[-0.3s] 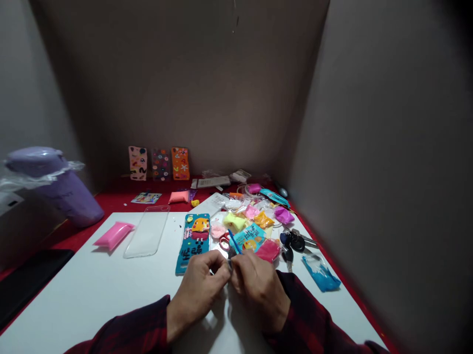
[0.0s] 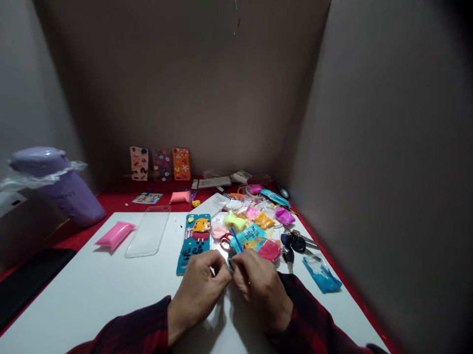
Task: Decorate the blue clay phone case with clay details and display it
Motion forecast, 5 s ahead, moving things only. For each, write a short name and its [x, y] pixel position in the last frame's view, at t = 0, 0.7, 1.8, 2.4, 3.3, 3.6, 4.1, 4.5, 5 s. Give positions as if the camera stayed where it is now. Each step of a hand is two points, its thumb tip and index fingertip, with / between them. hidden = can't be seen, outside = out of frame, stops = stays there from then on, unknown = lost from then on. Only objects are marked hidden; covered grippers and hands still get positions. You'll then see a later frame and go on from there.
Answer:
blue sculpting tool: [237, 241] [242, 240] [243, 233] [239, 240] hidden hidden hidden hidden hidden
bag of black clay: [231, 265] [233, 271] [240, 269] [241, 274] stops
left hand: [226, 265]/[225, 278] [226, 268]/[237, 271] [222, 266]/[232, 262] [224, 270]/[236, 276] [225, 274]/[225, 285] [227, 273]/[230, 280] [226, 276]/[228, 284] [228, 275]/[234, 280] [230, 275]/[233, 277]
right hand: [236, 263]/[233, 270] [242, 264]/[234, 266] [247, 258]/[233, 240] [244, 267]/[230, 250] [234, 264]/[227, 261] [236, 265]/[230, 263] stops

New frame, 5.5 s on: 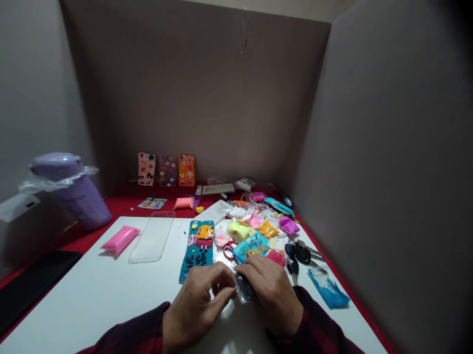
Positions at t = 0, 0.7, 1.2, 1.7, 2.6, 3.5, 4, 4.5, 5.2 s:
blue sculpting tool: hidden hidden hidden hidden hidden [239, 240] [224, 245] [229, 243] [242, 236]
bag of black clay: [245, 287] [246, 286] [254, 266] [250, 259] [240, 282] stops
left hand: [232, 285]/[233, 294] [233, 288]/[241, 291] [228, 261]/[229, 269] [232, 259]/[228, 270] [227, 272]/[219, 271] [226, 252]/[221, 279] [220, 248]/[216, 272] [224, 253]/[221, 273] [225, 252]/[221, 269]
right hand: [239, 276]/[238, 278] [242, 275]/[237, 275] [258, 267]/[246, 258] [252, 261]/[250, 246] [244, 262]/[249, 238] [241, 264]/[232, 258] [225, 267]/[218, 272] [227, 266]/[222, 268] [242, 254]/[242, 268]

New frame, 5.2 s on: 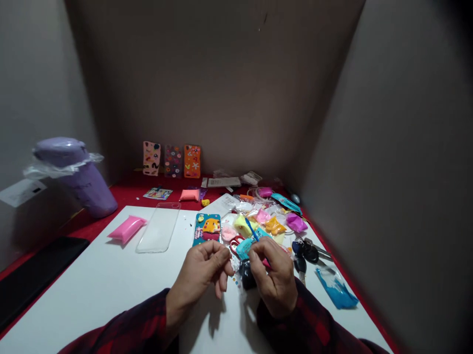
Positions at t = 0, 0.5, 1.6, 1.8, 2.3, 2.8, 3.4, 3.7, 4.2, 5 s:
blue sculpting tool: [253, 232] [260, 235] [251, 245] [249, 246] [245, 245] [246, 244] [246, 245] [245, 246] [256, 237] [249, 243]
left hand: [236, 247]/[230, 264] [237, 250]/[231, 265] [241, 256]/[235, 272] [240, 253]/[234, 272] [242, 254]/[238, 279] [242, 253]/[239, 276] [245, 259]/[239, 277] [247, 261]/[238, 277] [243, 260]/[237, 269] [240, 253]/[236, 268]
right hand: [253, 250]/[252, 264] [254, 255]/[252, 259] [252, 264]/[252, 271] [252, 263]/[247, 269] [245, 270]/[238, 269] [247, 266]/[242, 272] [247, 268]/[240, 272] [247, 269]/[243, 276] [259, 257]/[258, 264] [255, 261]/[252, 268]

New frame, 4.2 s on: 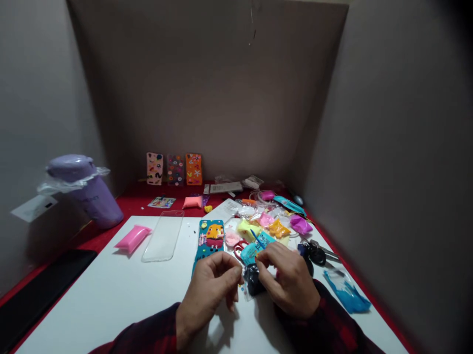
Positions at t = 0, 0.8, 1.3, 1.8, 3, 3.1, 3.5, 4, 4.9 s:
blue sculpting tool: [258, 241] [252, 247] [251, 250] [256, 242] [253, 250] [252, 248] [248, 245] [239, 228] [240, 226]
left hand: [245, 264]/[241, 274] [242, 257]/[239, 273] [250, 264]/[244, 280] [249, 261]/[244, 277] [248, 261]/[243, 273] [247, 261]/[242, 273] [243, 257]/[239, 271] [234, 248]/[232, 270] [230, 240]/[231, 261]
right hand: [262, 261]/[262, 269] [259, 266]/[256, 273] [253, 275]/[245, 272] [258, 264]/[258, 272] [262, 269]/[257, 274] [259, 268]/[261, 273] [248, 269]/[256, 279] [239, 250]/[236, 254] [237, 244]/[229, 242]

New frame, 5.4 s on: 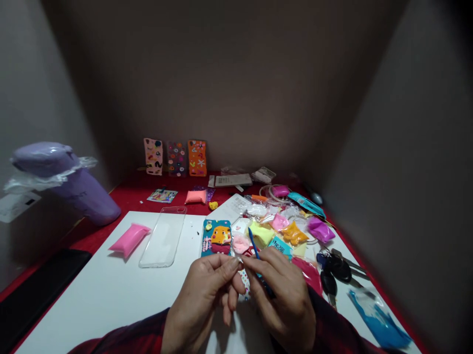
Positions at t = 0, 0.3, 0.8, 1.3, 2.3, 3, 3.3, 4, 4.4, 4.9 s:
blue clay-decorated phone case: [217, 242] [217, 242] [217, 242] [217, 242] [217, 242] [217, 242] [221, 259] [224, 264] stops
blue sculpting tool: [255, 247] [256, 246] [257, 250] [255, 252] [248, 251] [247, 244] [245, 244] [252, 241] [263, 231] [263, 232]
left hand: [244, 257]/[245, 284] [244, 258]/[246, 285] [242, 259]/[244, 285] [245, 263]/[245, 291] [246, 269]/[243, 296] [200, 245]/[196, 242] [203, 248]/[201, 252] [220, 255]/[219, 249] [220, 253]/[225, 234] [223, 254]/[227, 235]
right hand: [252, 272]/[241, 262] [252, 271]/[243, 263] [255, 273]/[240, 265] [253, 276]/[240, 269] [249, 279]/[241, 284] [239, 261]/[239, 270] [238, 261]/[239, 272] [244, 255]/[242, 266] [254, 246]/[250, 253] [258, 249]/[250, 251]

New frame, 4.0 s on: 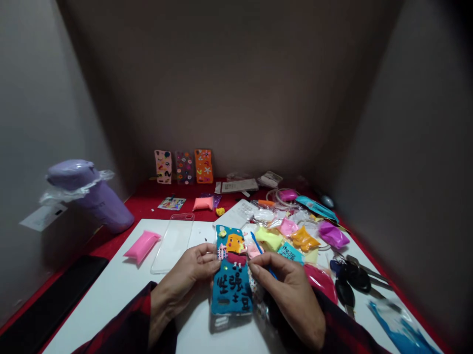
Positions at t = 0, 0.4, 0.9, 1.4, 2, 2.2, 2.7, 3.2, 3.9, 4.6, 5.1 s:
blue clay-decorated phone case: [232, 270] [239, 261] [241, 261] [242, 262] stops
blue sculpting tool: [259, 247] [269, 236] [269, 237] [267, 239] [266, 240] [266, 240] [267, 241] [267, 241] [266, 241] [266, 242] [265, 248]
left hand: [227, 261]/[226, 255] [227, 259]/[232, 240] [229, 260]/[234, 241] stops
right hand: [250, 261]/[249, 272] [261, 251]/[257, 259] [264, 255]/[257, 257] [265, 258]/[257, 258] [265, 258]/[256, 259] [265, 258]/[255, 259] [263, 259]/[257, 259] [265, 260]/[259, 262] [266, 261]/[259, 261] [266, 263]/[258, 261] [266, 267]/[257, 263]

